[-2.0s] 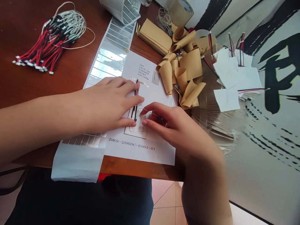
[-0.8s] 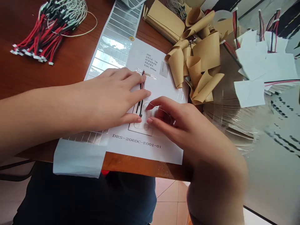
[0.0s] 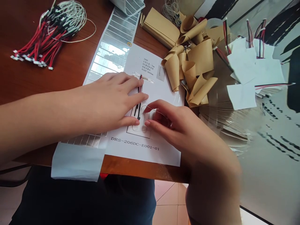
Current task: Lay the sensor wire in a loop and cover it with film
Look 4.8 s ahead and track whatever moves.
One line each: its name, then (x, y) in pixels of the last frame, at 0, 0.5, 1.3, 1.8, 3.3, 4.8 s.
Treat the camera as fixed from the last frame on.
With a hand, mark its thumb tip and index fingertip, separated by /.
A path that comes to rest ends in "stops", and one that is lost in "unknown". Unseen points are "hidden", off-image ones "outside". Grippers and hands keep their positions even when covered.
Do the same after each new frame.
right hand: (147, 121)/(145, 118) (146, 122)/(145, 118) (147, 124)/(146, 118) (147, 123)/(145, 118) (151, 115)/(147, 118) (179, 85)/(169, 94)

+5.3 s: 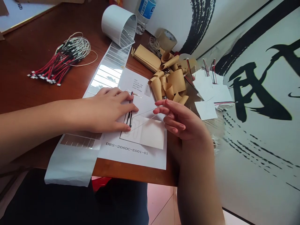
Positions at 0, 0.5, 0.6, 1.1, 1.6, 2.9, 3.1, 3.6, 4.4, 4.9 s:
left hand: (130, 127)/(136, 110) (130, 127)/(137, 110) (131, 126)/(137, 110) (132, 130)/(136, 111) (129, 132)/(136, 112) (129, 133)/(134, 111) (130, 133)/(133, 111) (131, 132)/(130, 110) (135, 124)/(132, 105) (135, 124)/(132, 106)
right hand: (163, 100)/(158, 105) (149, 124)/(149, 116) (149, 126)/(150, 117) (148, 116)/(152, 112) (144, 118)/(147, 110) (140, 116)/(144, 110) (138, 115)/(142, 111) (139, 115)/(138, 112) (139, 115)/(139, 112) (139, 112)/(141, 112)

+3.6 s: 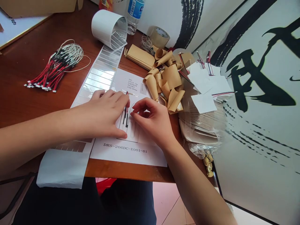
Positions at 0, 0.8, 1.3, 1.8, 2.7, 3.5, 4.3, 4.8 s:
left hand: (128, 132)/(126, 110) (131, 124)/(128, 106) (131, 124)/(128, 106) (130, 124)/(128, 107) (130, 124)/(127, 101) (131, 124)/(129, 98) (132, 118)/(129, 99) (130, 118)/(130, 100)
right hand: (135, 115)/(133, 112) (134, 114)/(134, 112) (134, 111)/(136, 112) (136, 105)/(140, 107) (135, 110)/(127, 105) (137, 116)/(134, 120) (141, 122)/(134, 125) (140, 122)/(134, 127)

